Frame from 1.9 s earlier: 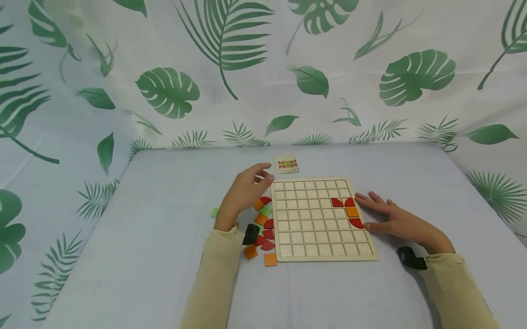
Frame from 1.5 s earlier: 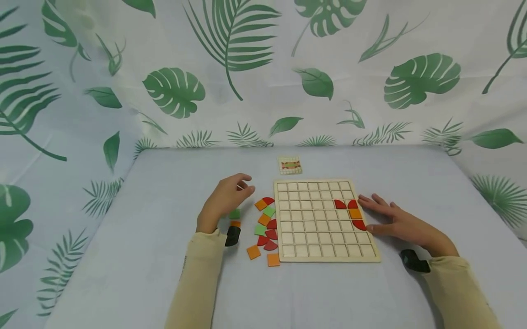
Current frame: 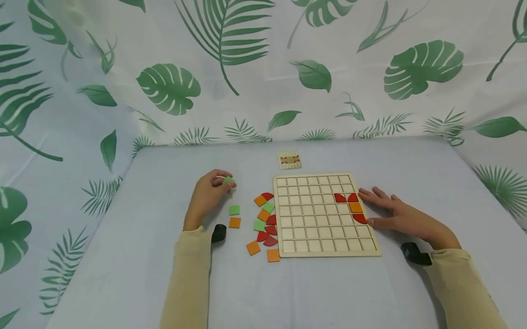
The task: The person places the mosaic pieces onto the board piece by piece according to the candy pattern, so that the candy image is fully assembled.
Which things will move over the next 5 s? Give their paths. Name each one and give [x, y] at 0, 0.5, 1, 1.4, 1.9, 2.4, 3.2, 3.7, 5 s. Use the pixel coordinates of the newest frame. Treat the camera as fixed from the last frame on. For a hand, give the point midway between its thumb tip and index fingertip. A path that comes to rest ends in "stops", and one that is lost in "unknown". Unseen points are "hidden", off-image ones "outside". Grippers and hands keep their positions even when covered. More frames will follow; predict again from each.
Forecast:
green square tile: [227, 180] [246, 168] [284, 172] [302, 165] [335, 190] [343, 206] stops
left hand: [241, 180] [254, 163] [294, 171] [313, 165] [343, 189] [353, 203] [355, 205] [355, 203] [276, 196]

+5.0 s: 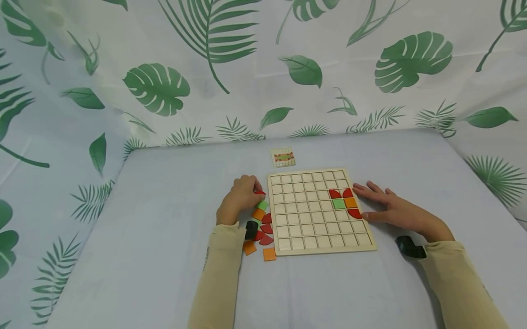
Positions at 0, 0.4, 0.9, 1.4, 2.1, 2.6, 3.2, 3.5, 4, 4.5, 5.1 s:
red quarter-circle tile: [259, 192] [258, 182] [275, 176] [299, 178] [313, 189] [321, 195] [336, 204] [342, 210] stops
left hand: [271, 194] [271, 186] [284, 172] [305, 177] [323, 187] [330, 193] [344, 202] [349, 208] [349, 210] stops

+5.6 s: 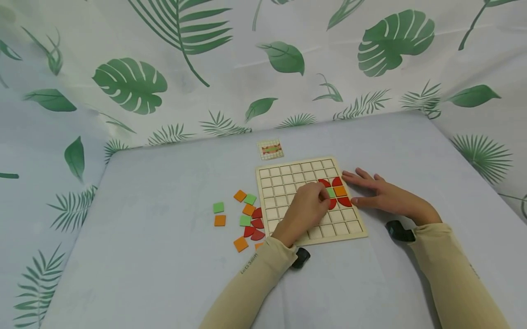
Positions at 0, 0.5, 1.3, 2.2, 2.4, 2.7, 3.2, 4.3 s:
orange square tile: [240, 196] [240, 196] [240, 196] [240, 193] [241, 191] [238, 190] [253, 173] [308, 179]
left hand: [336, 201] [304, 170] [254, 178] [250, 193] [251, 191] [249, 189] [260, 172] [315, 179]

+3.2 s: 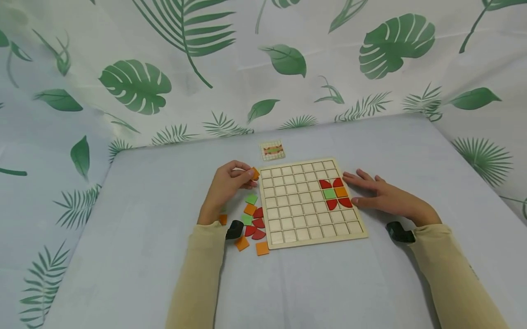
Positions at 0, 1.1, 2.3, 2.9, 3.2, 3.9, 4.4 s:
orange square tile: [254, 174] [309, 179] [314, 185] stops
left hand: [262, 172] [316, 179] [323, 187] [323, 183] [324, 184] [309, 170] [265, 168]

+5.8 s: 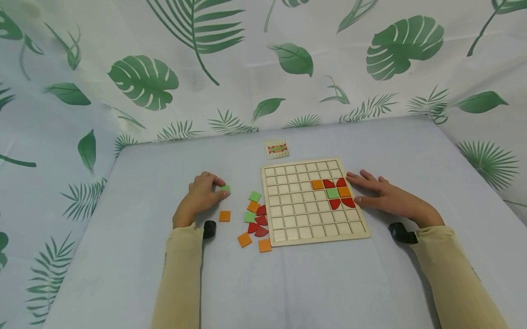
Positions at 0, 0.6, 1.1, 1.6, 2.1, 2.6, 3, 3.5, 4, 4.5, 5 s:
green square tile: [225, 189] [228, 183] [244, 174] [277, 173] [304, 186] [316, 193] [319, 194] stops
left hand: [234, 190] [237, 183] [254, 171] [285, 171] [312, 185] [325, 191] [327, 192] [330, 193] [328, 196] [325, 184] [288, 162]

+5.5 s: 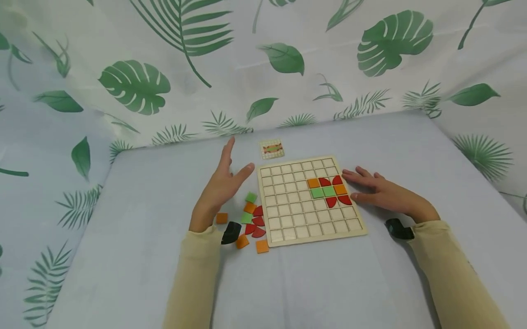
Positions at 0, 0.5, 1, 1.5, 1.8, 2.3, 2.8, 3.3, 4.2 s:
orange square tile: [221, 218] [221, 218] [221, 218] [220, 214] [221, 213] [222, 202] [225, 177] [234, 153] [305, 176]
left hand: [252, 151] [239, 184] [230, 214] [230, 215] [229, 213] [232, 203] [235, 177] [241, 150] [309, 175]

